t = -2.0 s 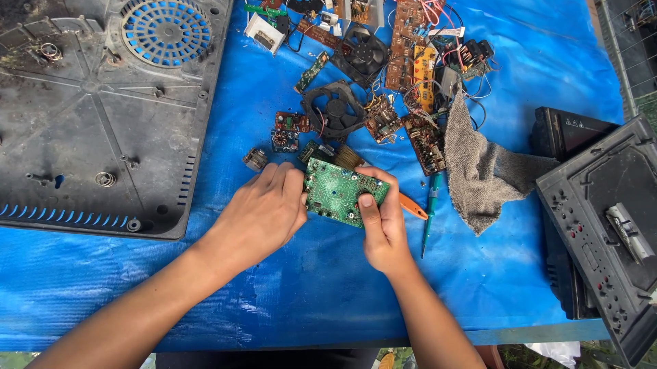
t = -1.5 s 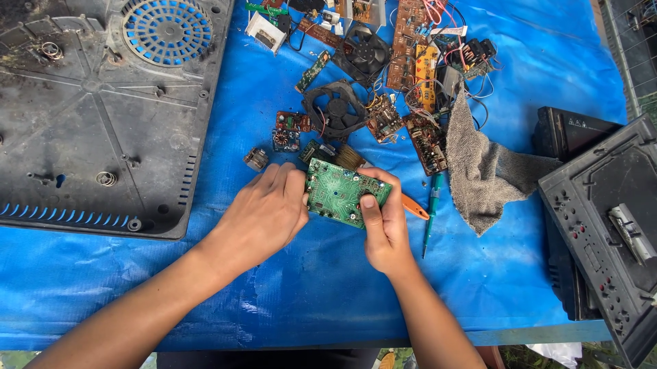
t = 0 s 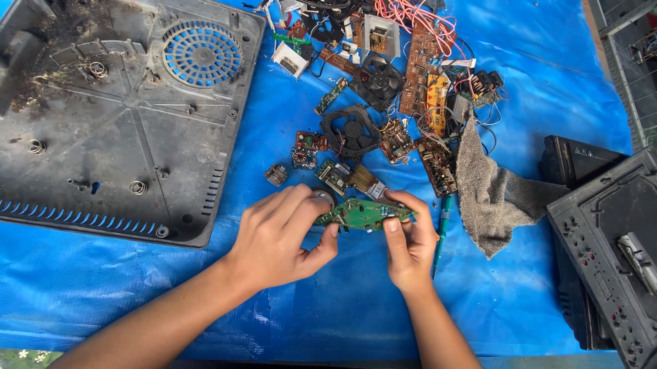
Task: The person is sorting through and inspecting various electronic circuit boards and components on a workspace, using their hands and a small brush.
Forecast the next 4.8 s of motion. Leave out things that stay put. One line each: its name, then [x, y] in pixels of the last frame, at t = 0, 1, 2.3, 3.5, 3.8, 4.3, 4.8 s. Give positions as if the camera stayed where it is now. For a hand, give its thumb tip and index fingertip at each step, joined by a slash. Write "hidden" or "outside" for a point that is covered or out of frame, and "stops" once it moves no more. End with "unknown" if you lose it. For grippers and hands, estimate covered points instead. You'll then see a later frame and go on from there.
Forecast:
green circuit board: [363, 214] [350, 207] [364, 212] [356, 212] stops
left hand: [336, 220]/[330, 211] [307, 199]/[307, 195] [323, 216]/[319, 217] [314, 200]/[317, 195] [310, 203]/[314, 192] [309, 205]/[312, 192] [329, 209]/[319, 192]
right hand: [392, 218]/[390, 192] [367, 217]/[370, 194] [382, 213]/[384, 193] [373, 222]/[379, 199] [371, 222]/[379, 200] [372, 223]/[378, 201] [383, 216]/[393, 188]

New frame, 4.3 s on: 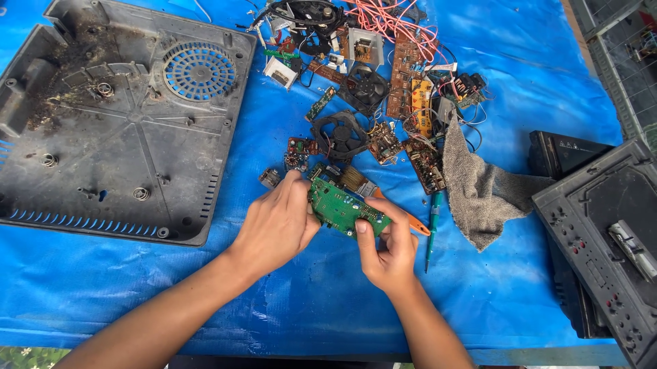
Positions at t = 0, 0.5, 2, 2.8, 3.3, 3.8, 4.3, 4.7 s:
green circuit board: [346, 208] [344, 205] [354, 230] [350, 231] [349, 230] [351, 225] stops
teal screwdriver: [432, 228] [432, 228] [376, 220] [370, 220] [366, 228] [370, 209] stops
left hand: [303, 203]/[306, 191] [322, 205]/[312, 190] [349, 258]/[336, 217] [351, 258]/[337, 218] [353, 258]/[336, 219] [353, 255]/[336, 216] stops
right hand: [362, 216]/[366, 195] [373, 210]/[382, 183] [387, 198]/[399, 197] [388, 188]/[397, 203] [389, 192]/[392, 209] [388, 173]/[392, 183] [385, 169]/[390, 177] [385, 174]/[389, 178]

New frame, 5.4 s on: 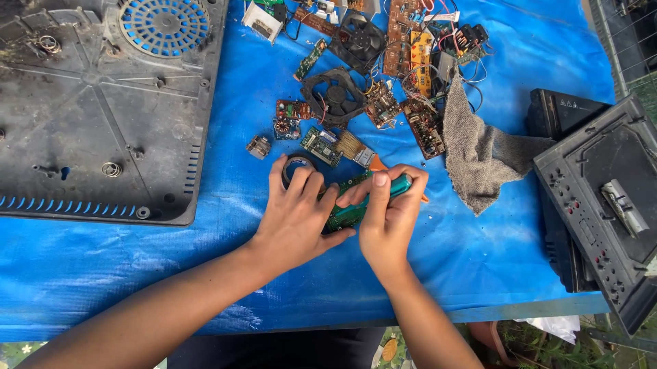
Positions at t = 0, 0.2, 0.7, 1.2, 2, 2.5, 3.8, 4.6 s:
green circuit board: [347, 203] [346, 202] [346, 202] [351, 203] [358, 193] [358, 190] [364, 191] [362, 193]
teal screwdriver: [368, 203] [372, 195] [367, 206] [394, 197] hidden hidden [371, 176] [371, 176]
left hand: [348, 228]/[332, 190] [346, 229]/[332, 190] [349, 228]/[334, 189] [349, 230]/[334, 189] [338, 220]/[325, 146] [313, 186]/[324, 189] [315, 188]/[317, 188] [312, 183]/[311, 182]
right hand: [385, 175]/[384, 174] [393, 167]/[389, 168] [383, 183]/[384, 184] [432, 168]/[428, 168] [393, 187]/[371, 201] [392, 194]/[367, 193] [396, 194]/[379, 208] [393, 200]/[372, 209]

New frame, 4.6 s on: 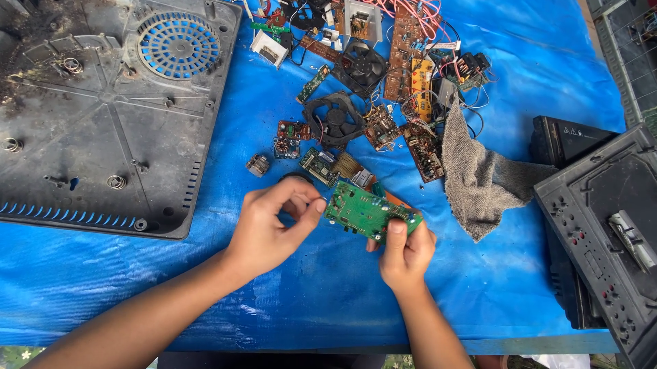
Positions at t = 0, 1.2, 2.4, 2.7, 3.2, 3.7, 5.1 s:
green circuit board: [371, 213] [378, 211] [346, 245] stops
left hand: [322, 202]/[320, 201] [329, 210]/[334, 204] [332, 213]/[334, 214] [345, 243]/[344, 239] [343, 250]/[343, 245] [346, 260]/[350, 242] [345, 255]/[336, 260]
right hand: [399, 221]/[379, 230] [412, 211]/[391, 226] [377, 212]/[373, 205] [355, 239]/[354, 236] [353, 247]/[354, 244] [356, 242]/[356, 243] [354, 252]/[351, 259]

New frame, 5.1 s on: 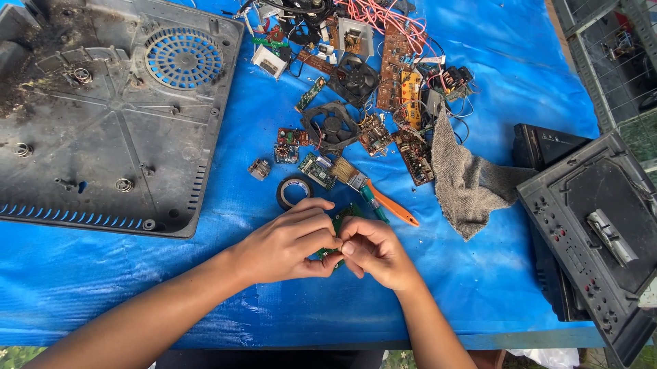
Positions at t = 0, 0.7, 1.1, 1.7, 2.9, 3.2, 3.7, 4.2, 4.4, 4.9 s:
green circuit board: [338, 234] [338, 234] [338, 234] [338, 234] [338, 234] [338, 234] [342, 231] [347, 225] [347, 220] [346, 208]
teal screwdriver: [380, 211] [380, 211] [380, 211] [380, 211] [380, 211] [390, 205] [390, 203] [372, 192] hidden hidden
small orange-handled brush: [371, 190] [371, 190] [371, 190] [371, 190] [371, 190] [371, 190] [380, 177] [377, 171] stops
left hand: [337, 245]/[328, 249] [340, 245]/[332, 246] [342, 227]/[320, 228] [335, 230]/[314, 234] [320, 210]/[297, 220] [326, 208]/[336, 175] [339, 286]/[349, 179] [329, 253]/[342, 176] [323, 245]/[341, 172] [327, 230]/[340, 165]
right hand: [346, 244]/[343, 251] [348, 242]/[344, 249] [402, 206]/[394, 209] [322, 242]/[319, 245] [413, 182]/[412, 185] [384, 222]/[392, 219] [389, 214]/[390, 205] [360, 254]/[363, 183] [355, 254]/[350, 182] [346, 233]/[353, 183]

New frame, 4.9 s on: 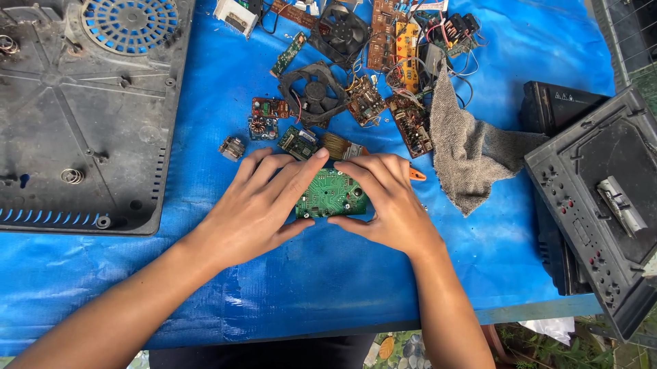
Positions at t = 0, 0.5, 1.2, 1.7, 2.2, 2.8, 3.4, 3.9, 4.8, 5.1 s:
green circuit board: [331, 193] [332, 189] [337, 184] [335, 184] [335, 182] [324, 189] [322, 191] stops
left hand: [310, 220]/[319, 149] [311, 219]/[312, 147] [309, 209]/[316, 147] [312, 210]/[311, 144] [299, 193]/[294, 159] [287, 178]/[277, 171] [283, 177]/[274, 170] [281, 178]/[273, 169] stops
right hand: [331, 221]/[336, 166] [334, 214]/[341, 162] [336, 208]/[344, 159] [334, 208]/[345, 159] [332, 207]/[349, 156] [327, 203]/[325, 171] [326, 206]/[319, 171] stops

